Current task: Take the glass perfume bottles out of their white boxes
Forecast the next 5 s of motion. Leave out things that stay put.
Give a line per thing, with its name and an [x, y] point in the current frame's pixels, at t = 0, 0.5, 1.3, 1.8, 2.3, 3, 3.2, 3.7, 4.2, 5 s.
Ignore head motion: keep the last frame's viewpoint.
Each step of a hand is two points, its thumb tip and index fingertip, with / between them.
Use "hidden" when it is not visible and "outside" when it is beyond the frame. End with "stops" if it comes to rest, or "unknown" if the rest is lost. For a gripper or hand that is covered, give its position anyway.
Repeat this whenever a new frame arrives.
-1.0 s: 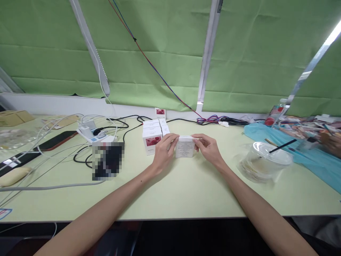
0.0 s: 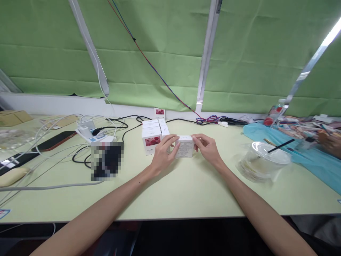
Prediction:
white perfume box with printed text: [185, 146] [185, 146] [185, 146] [185, 146] [185, 145] [181, 144] [180, 141] [172, 136] [171, 136] [179, 136]
white box with dark green flower picture: [151, 129] [151, 129] [151, 129] [151, 129] [151, 129] [151, 129] [151, 129] [151, 129] [151, 129] [158, 127]
white perfume box: [150, 124] [150, 124] [150, 124] [150, 124] [150, 124] [150, 124] [150, 124] [150, 124] [150, 124] [159, 122]
white perfume box: [165, 131] [165, 131] [165, 131] [165, 131] [165, 131] [165, 131] [165, 131] [165, 131] [165, 140] [171, 140]
white perfume box: [162, 122] [162, 122] [162, 122] [162, 122] [162, 122] [162, 122] [162, 122] [162, 122] [161, 122] [170, 122]
left hand: [178, 144]/[181, 139] [179, 144]/[182, 138] [178, 146]/[182, 139] [178, 147]/[182, 138] [179, 149]/[182, 139] [155, 133]/[155, 127] [137, 126]/[139, 122] [137, 129]/[142, 128] [142, 126]/[150, 127] [152, 128]/[157, 131]
right hand: [194, 138]/[191, 140] [193, 138]/[191, 140] [193, 138]/[191, 139] [192, 138]/[189, 138] [184, 147]/[186, 134] [181, 149]/[186, 129] [181, 146]/[184, 127] [171, 143]/[175, 123] [177, 126]/[173, 124] unknown

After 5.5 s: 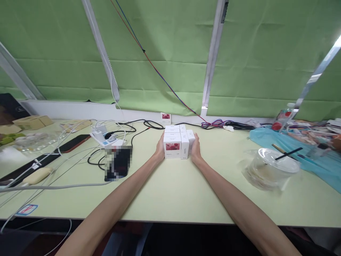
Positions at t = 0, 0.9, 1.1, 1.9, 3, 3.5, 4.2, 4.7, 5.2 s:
white box with red flower picture: [173, 149] [177, 148] [177, 148] [177, 148] [177, 148] [180, 144] [183, 155] [176, 165] [183, 164]
white perfume box: [184, 146] [189, 144] [189, 144] [189, 144] [189, 144] [188, 139] stops
left hand: [167, 131]/[171, 134] [159, 142]/[159, 137] [161, 144]/[161, 140] [159, 141]/[160, 141] [178, 144]/[178, 133] [180, 142]/[179, 139] [185, 144]/[177, 147] [177, 157]/[165, 162] [182, 154]/[171, 164]
right hand: [195, 134]/[186, 132] [210, 145]/[208, 138] [209, 146]/[206, 143] [209, 144]/[209, 137] [184, 145]/[193, 127] [185, 145]/[194, 129] [190, 162]/[189, 153] [188, 158]/[188, 159] [190, 159]/[189, 157]

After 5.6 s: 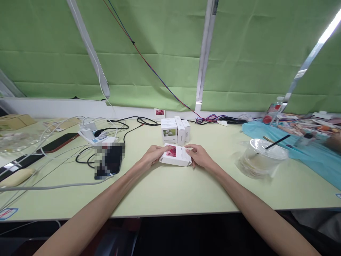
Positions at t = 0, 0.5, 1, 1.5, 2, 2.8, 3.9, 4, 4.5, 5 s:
white box with red flower picture: [176, 156] [177, 156] [177, 156] [178, 154] [178, 154] [181, 156] [182, 155] [183, 155] [189, 154] [191, 152]
left hand: [174, 146]/[164, 155] [170, 143]/[158, 150] [163, 160]/[168, 155] [166, 160]/[169, 156] [166, 160]/[170, 155] [167, 160]/[171, 155] [173, 159]/[175, 158] [171, 158]/[172, 158] [156, 156]/[154, 156] [152, 148]/[153, 148]
right hand: [186, 150]/[182, 149] [193, 150]/[189, 147] [192, 151]/[189, 154] [183, 156]/[185, 149] [184, 163]/[185, 148] [183, 166]/[183, 146] [182, 166]/[182, 145] [184, 165]/[183, 146] [191, 164]/[189, 146] [194, 162]/[192, 146]

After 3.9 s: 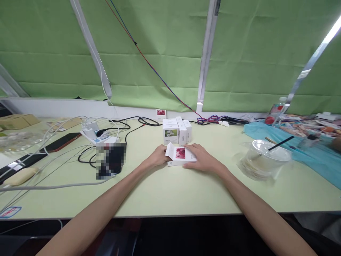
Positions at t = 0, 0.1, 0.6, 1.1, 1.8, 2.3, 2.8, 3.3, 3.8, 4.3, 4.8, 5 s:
white box with red flower picture: [183, 156] [184, 156] [191, 154] [193, 153] [192, 152] [192, 152] [192, 152] [191, 153] [196, 142] [199, 144] [197, 148] [196, 151]
white folded cardboard insert: hidden hidden [165, 155] [162, 151] [168, 146] [170, 146] [157, 147] [157, 147] [157, 147] [175, 160] [183, 162] [182, 164]
glass perfume bottle with gold cap: hidden hidden hidden [163, 154] [167, 151] [162, 150] [145, 145] [144, 138] stops
left hand: [174, 159]/[176, 159] [172, 158]/[174, 158] [157, 157]/[156, 156] [154, 149]/[154, 148] [168, 140]/[165, 141] [167, 154]/[163, 143] [147, 147]/[147, 135] [148, 139]/[144, 126] [154, 140]/[162, 135] [171, 153]/[180, 146] [181, 157]/[182, 157] [182, 158]/[182, 153]
right hand: [184, 166]/[183, 146] [185, 166]/[185, 146] [193, 164]/[191, 146] [195, 162]/[194, 146] [194, 162]/[193, 147] [194, 162]/[193, 146] [194, 162]/[193, 146] [193, 162]/[193, 145] [194, 145]/[196, 133] [198, 138]/[194, 139] [194, 147]/[194, 144] [191, 154]/[193, 149]

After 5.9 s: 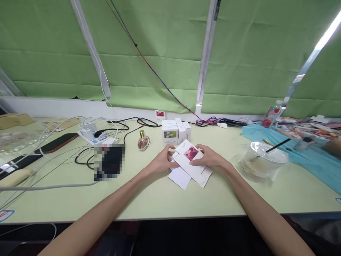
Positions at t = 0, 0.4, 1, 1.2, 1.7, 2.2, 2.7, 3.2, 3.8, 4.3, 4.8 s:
white box with red flower picture: [192, 160] [190, 154] [202, 139] [215, 138] [200, 139] stops
white box with light green flower picture: [170, 137] [170, 137] [170, 137] [170, 137] [170, 137] [170, 138] [166, 155] [169, 158] stops
white folded cardboard insert: [180, 175] [179, 172] [188, 135] [203, 135] [193, 139] [196, 141] [199, 144] stops
left hand: [181, 165]/[176, 151] [181, 162]/[180, 153] [179, 146]/[181, 150] [171, 140]/[171, 138] [171, 133]/[171, 127] [169, 139]/[166, 136] [166, 147]/[155, 154] [166, 154]/[153, 158] [167, 155]/[158, 156] [167, 154]/[159, 159] [168, 151]/[158, 161]
right hand: [191, 164]/[193, 154] [190, 157]/[191, 147] [200, 141]/[201, 137] [209, 138]/[215, 136] [197, 139]/[202, 136] [188, 140]/[188, 140] [176, 157]/[177, 151] [180, 154]/[179, 152] [181, 154]/[180, 153] [188, 158]/[183, 149] [171, 169]/[176, 149]

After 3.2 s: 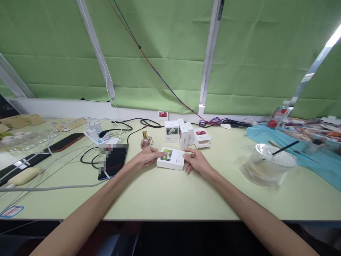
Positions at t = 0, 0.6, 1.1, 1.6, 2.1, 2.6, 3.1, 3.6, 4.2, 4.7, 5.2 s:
white box with light green flower picture: [171, 159] [171, 159] [172, 159] [172, 159] [174, 159] [176, 158] stops
left hand: [168, 154]/[155, 159] [170, 156]/[160, 156] [170, 155]/[162, 160] [170, 151]/[161, 161] [171, 151]/[163, 164] [171, 150]/[161, 161] [171, 150]/[161, 163] [171, 153]/[163, 164] [173, 152]/[168, 161] [172, 160]/[163, 165] [169, 147]/[165, 157]
right hand: [183, 155]/[182, 152] [184, 155]/[182, 154] [191, 159]/[186, 150] [173, 170]/[179, 150] [177, 168]/[179, 151] [179, 170]/[180, 151] [180, 169]/[182, 150] [180, 169]/[181, 151] [181, 168]/[182, 148] [181, 171]/[181, 149] [181, 172]/[182, 151]

